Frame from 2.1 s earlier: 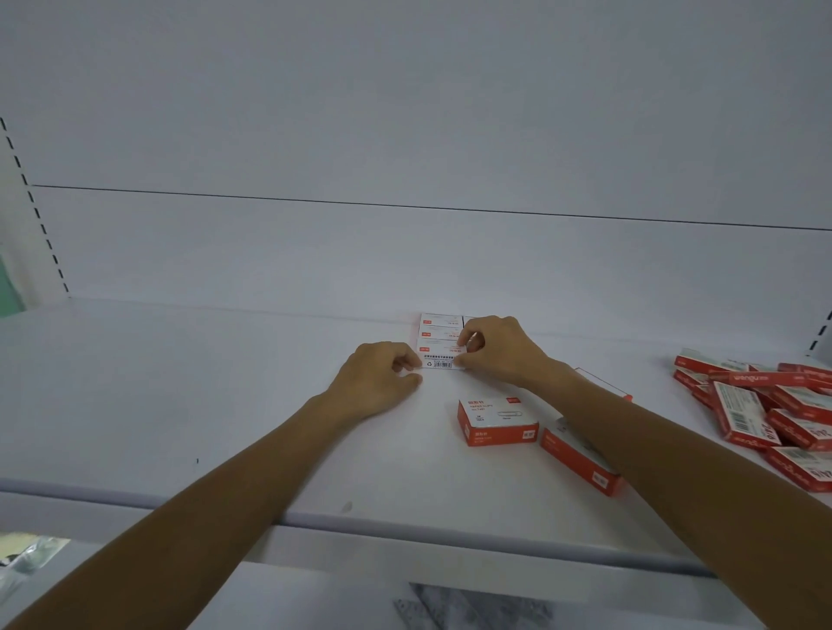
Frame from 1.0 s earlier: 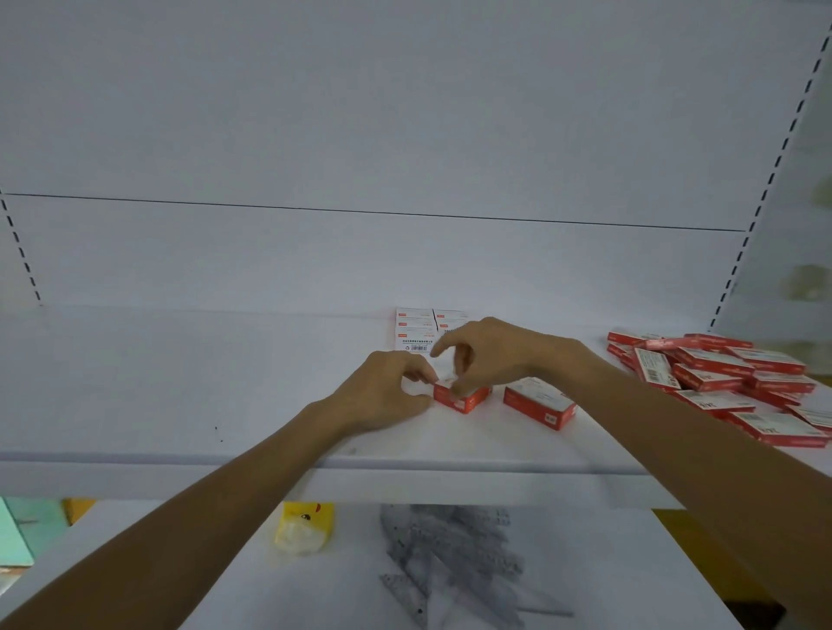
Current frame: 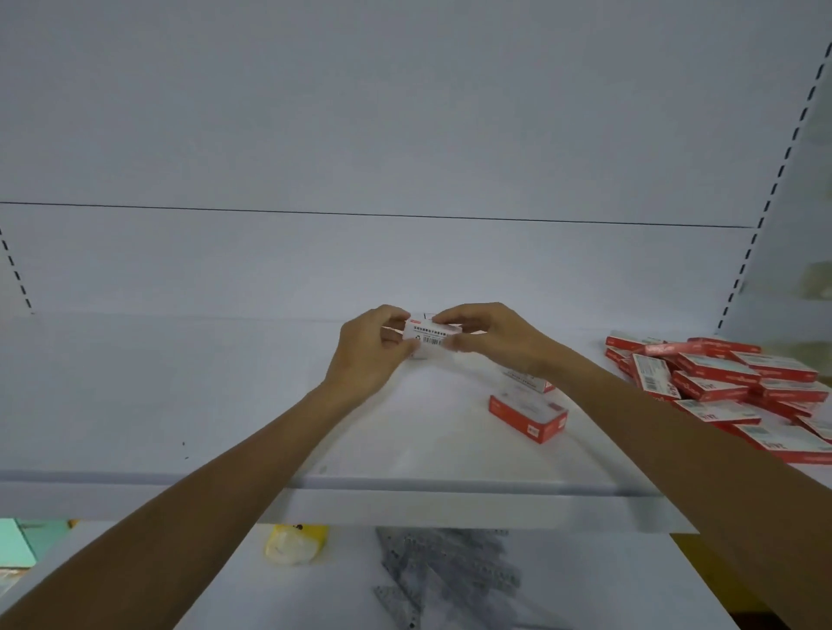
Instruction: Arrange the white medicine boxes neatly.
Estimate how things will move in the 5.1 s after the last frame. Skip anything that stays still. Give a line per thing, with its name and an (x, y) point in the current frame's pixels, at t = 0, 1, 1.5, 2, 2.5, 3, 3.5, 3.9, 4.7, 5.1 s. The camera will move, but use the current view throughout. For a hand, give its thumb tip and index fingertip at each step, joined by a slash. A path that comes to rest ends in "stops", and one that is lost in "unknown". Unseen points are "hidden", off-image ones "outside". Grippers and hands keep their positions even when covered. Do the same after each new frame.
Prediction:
white medicine box: (430, 333) (444, 349) stops
white medicine box: (530, 379) (530, 379) (530, 379) (514, 365) (414, 348) (404, 370) (398, 360) stops
white medicine box: (526, 413) (526, 413) (526, 413) (526, 413) (526, 413) (526, 413) (526, 413) (526, 413) (509, 395) (480, 381)
left hand: (414, 338)/(408, 314) (429, 368)/(430, 367) (432, 365)/(437, 367) (443, 367)/(447, 356) (418, 360)/(413, 335) (380, 381)/(375, 367) (375, 374)/(377, 372) (409, 373)/(414, 370) (489, 391)/(485, 372) (472, 385)/(469, 365)
right hand: (443, 340)/(430, 321) (452, 353)/(464, 339) (465, 333)/(475, 327) (507, 378)/(521, 357) (423, 353)/(421, 341) (415, 382)/(413, 356) (413, 370)/(420, 351) (423, 354)/(440, 345) (505, 369)/(518, 376) (486, 391)/(477, 366)

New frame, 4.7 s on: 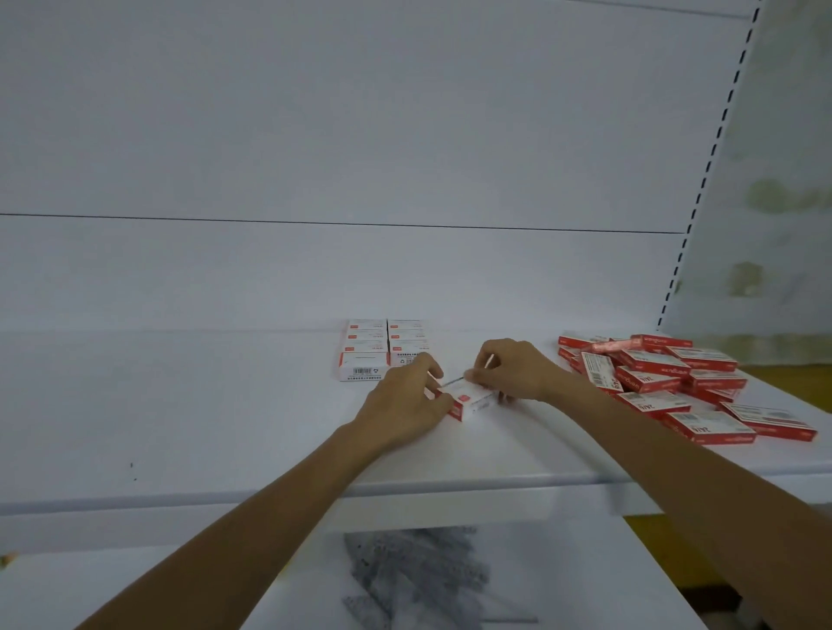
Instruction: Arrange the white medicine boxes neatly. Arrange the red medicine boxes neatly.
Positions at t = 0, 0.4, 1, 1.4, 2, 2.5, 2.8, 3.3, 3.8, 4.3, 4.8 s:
white medicine box: (468, 396) (440, 384) (417, 369) (413, 366) stops
red medicine box: (581, 340) (581, 340) (581, 340) (581, 340) (581, 340) (581, 340) (581, 340) (585, 337) (580, 323) (571, 316) (564, 317)
left hand: (448, 393)/(444, 375) (432, 389)/(428, 369) (396, 389)/(398, 388) (369, 377)/(370, 371) (374, 381)/(374, 373) (512, 357)/(507, 350) (591, 346)/(582, 340) (571, 335)/(566, 320) (557, 309)/(552, 314) (549, 304)/(537, 302) (540, 314)/(539, 304)
right hand: (463, 372)/(476, 378) (445, 393)/(437, 370) (423, 377)/(426, 356) (417, 370)/(434, 339) (415, 373)/(428, 348) (541, 328)/(533, 303) (618, 312)/(604, 290) (592, 335)/(588, 335) (585, 311)/(582, 324) (578, 329)/(566, 305) (571, 326)/(570, 309)

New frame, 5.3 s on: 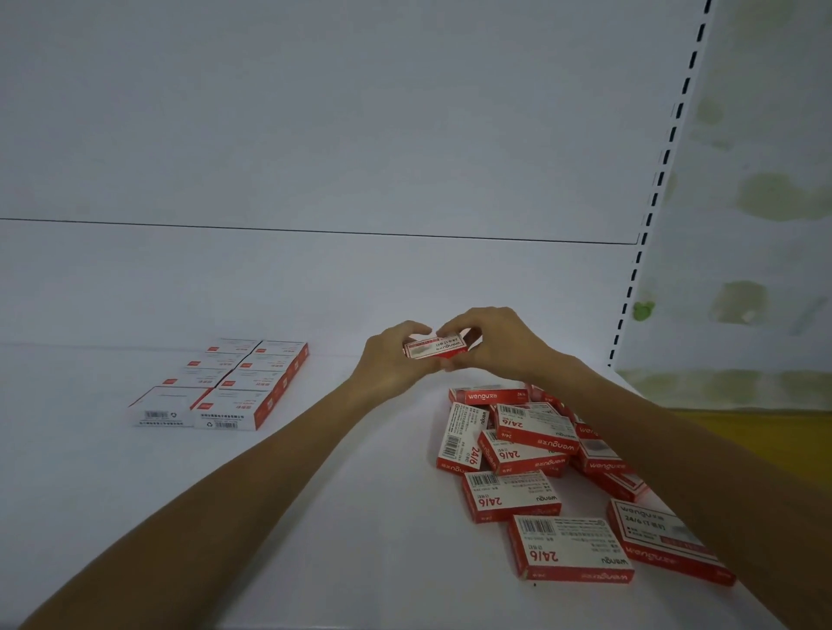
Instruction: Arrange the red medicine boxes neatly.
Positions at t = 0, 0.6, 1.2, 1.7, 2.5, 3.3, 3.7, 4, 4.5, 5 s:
red medicine box: (434, 347) (439, 368) (428, 357) (433, 357) (451, 363) stops
red medicine box: (490, 395) (490, 395) (490, 395) (490, 395) (509, 402) (460, 351) (454, 346) (475, 342) (472, 347) (468, 345)
left hand: (448, 353)/(433, 329) (426, 361)/(410, 336) (413, 367)/(409, 365) (424, 369)/(422, 370) (460, 399)/(457, 389) (443, 370)/(435, 351) (468, 341)/(468, 347) (461, 337)/(464, 328) (457, 350)/(435, 322) (469, 357)/(460, 331)
right hand: (440, 364)/(434, 333) (456, 370)/(454, 352) (448, 364)/(460, 360) (442, 364)/(468, 360) (465, 392)/(491, 395) (458, 362)/(459, 335) (446, 364)/(447, 328) (459, 359)/(462, 327) (467, 375)/(464, 311) (492, 319)/(480, 326)

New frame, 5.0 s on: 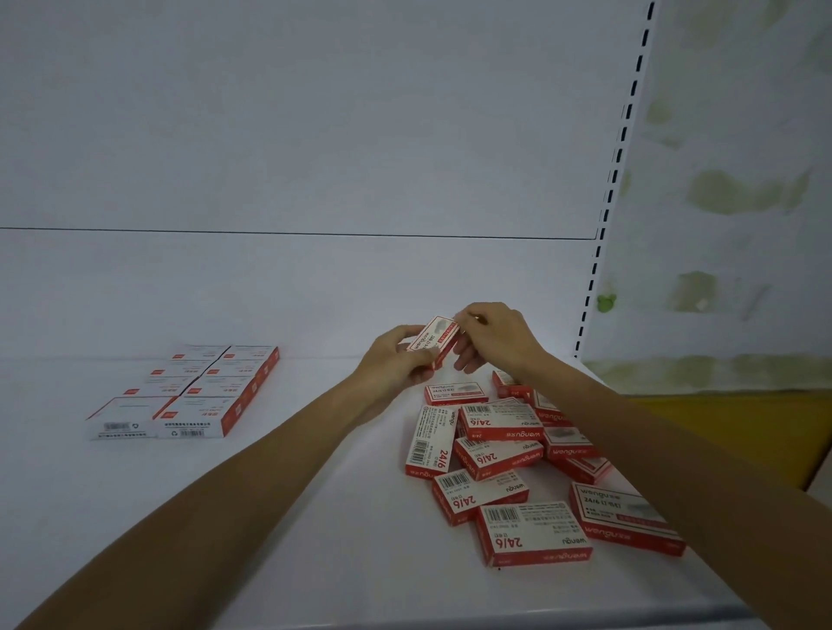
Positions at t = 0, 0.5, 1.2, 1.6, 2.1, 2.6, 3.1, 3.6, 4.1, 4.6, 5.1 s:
red medicine box: (435, 342) (435, 333) (423, 324) (446, 345) (441, 346) (463, 359) (451, 357) (455, 363) stops
red medicine box: (455, 392) (455, 392) (455, 392) (455, 392) (455, 392) (455, 392) (457, 386) (412, 353) (403, 339) (402, 351) (407, 388)
left hand: (438, 354)/(429, 329) (414, 336)/(401, 329) (438, 334)/(420, 315) (411, 364)/(398, 324) (421, 350)/(417, 331) (445, 396)/(431, 381) (440, 394)/(431, 384) (403, 366)/(396, 348) (421, 374)/(391, 317) (393, 351)/(380, 319) (394, 386)/(385, 368)
right hand: (459, 315)/(448, 323) (445, 344)/(448, 305) (418, 326)/(429, 325) (458, 367)/(445, 322) (442, 368)/(438, 334) (476, 371)/(480, 355) (470, 363)/(476, 354) (443, 321)/(449, 316) (398, 351)/(412, 321) (411, 364)/(407, 334) (423, 395)/(418, 372)

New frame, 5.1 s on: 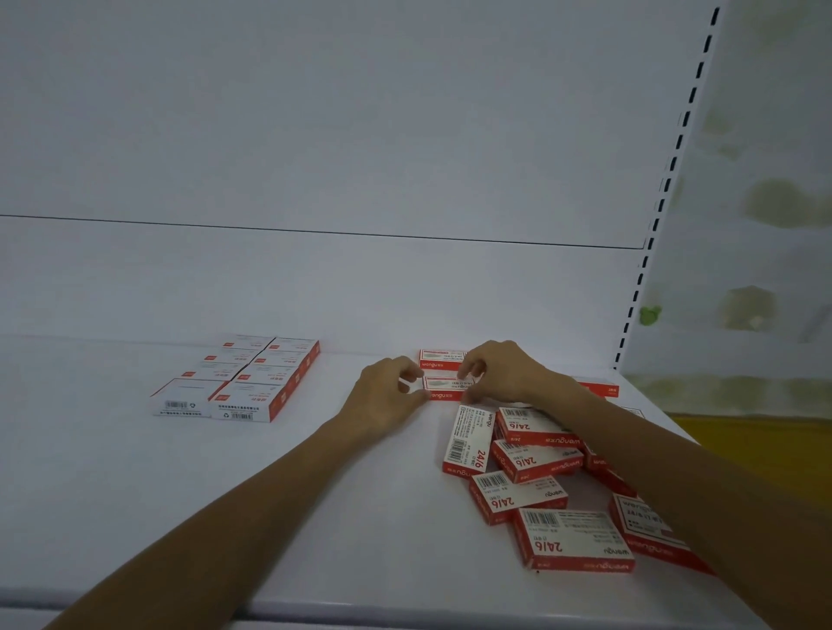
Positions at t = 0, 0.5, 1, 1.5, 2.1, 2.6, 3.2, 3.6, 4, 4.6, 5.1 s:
red medicine box: (533, 426) (533, 426) (533, 426) (533, 426) (533, 426) (531, 420) (476, 370) (466, 354) (461, 349) (475, 347) (480, 331)
left hand: (431, 385)/(423, 367) (426, 388)/(426, 382) (426, 384)/(428, 384) (434, 380)/(433, 387) (501, 396)/(493, 406) (510, 406)/(492, 386) (489, 395)/(462, 332) (460, 378)/(457, 332) (454, 347)/(457, 342) (463, 365)/(451, 331) (484, 362)/(476, 349)
right hand: (458, 396)/(455, 374) (456, 383)/(466, 371) (457, 380)/(469, 367) (454, 376)/(467, 367) (481, 382)/(496, 397) (507, 411)/(491, 414) (475, 349)/(480, 346) (495, 344)/(479, 338) (479, 354)/(480, 321) (480, 369)/(479, 305) (465, 346)/(478, 327)

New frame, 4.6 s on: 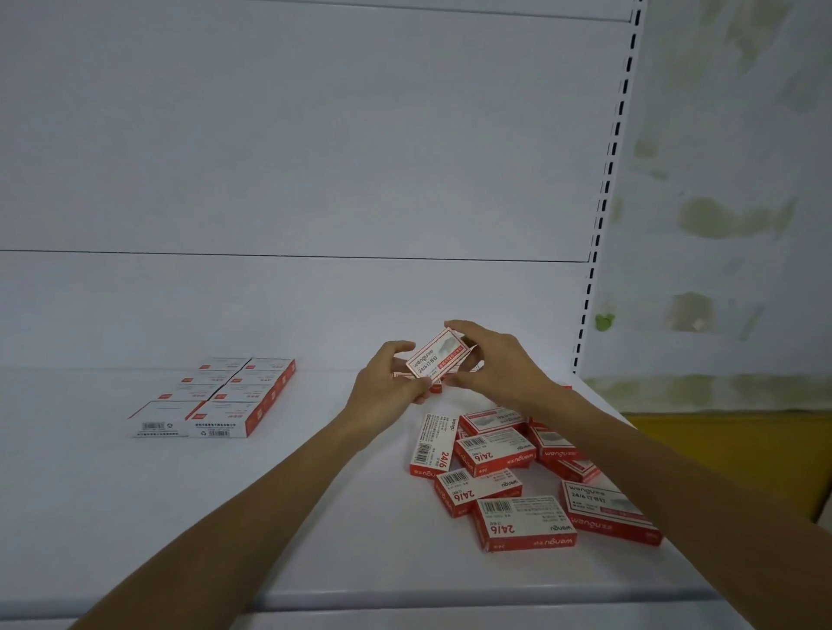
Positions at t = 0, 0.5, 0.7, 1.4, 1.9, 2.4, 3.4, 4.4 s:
red medicine box: (438, 356) (443, 341) (458, 352) (461, 382) (463, 381) hidden hidden (459, 385)
red medicine box: (433, 444) (433, 444) (433, 444) (433, 444) (426, 427) (400, 357) (414, 366) (408, 337)
left hand: (428, 373)/(416, 343) (446, 369)/(440, 358) (433, 381)/(438, 378) (439, 386)/(441, 403) (437, 394)/(441, 405) (376, 354)/(385, 354) (411, 374)/(403, 343) (394, 333)/(392, 322)
right hand: (444, 376)/(441, 317) (429, 355)/(442, 338) (452, 372)/(457, 342) (475, 390)/(470, 370) (460, 368)/(470, 364) (412, 368)/(418, 341) (420, 382)/(420, 340) (421, 358)/(413, 323)

